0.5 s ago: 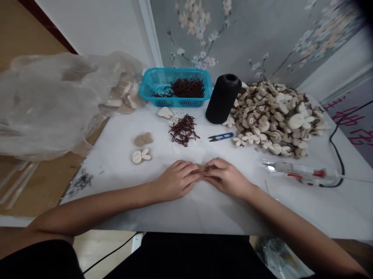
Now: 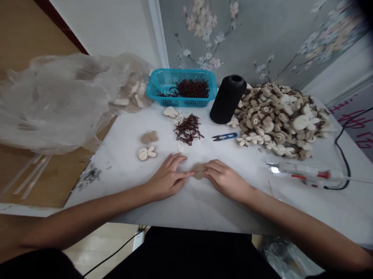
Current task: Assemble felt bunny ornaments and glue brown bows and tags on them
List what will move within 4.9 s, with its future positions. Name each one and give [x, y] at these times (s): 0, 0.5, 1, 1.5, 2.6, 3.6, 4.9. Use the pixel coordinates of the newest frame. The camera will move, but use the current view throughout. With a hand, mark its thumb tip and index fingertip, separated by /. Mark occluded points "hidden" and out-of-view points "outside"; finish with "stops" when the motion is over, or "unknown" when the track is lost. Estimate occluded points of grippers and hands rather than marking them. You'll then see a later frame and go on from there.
tan felt bunny: [199, 170] [198, 169] [199, 168] [195, 163] [208, 157] [206, 158] [219, 151]
thin black thread: hidden hidden hidden hidden [210, 143] [213, 137] [219, 134]
left hand: [185, 178]/[196, 173] [187, 148]/[190, 148] [209, 98]/[207, 101] [216, 121]/[214, 123] [193, 182]/[201, 179] [207, 153]/[205, 160] [212, 159]/[209, 165]
right hand: [207, 175]/[201, 176] [210, 174]/[202, 174] [211, 174]/[204, 174] [206, 171]/[199, 168] [217, 163]/[215, 166] [216, 163]/[216, 166] [222, 154]/[224, 156]

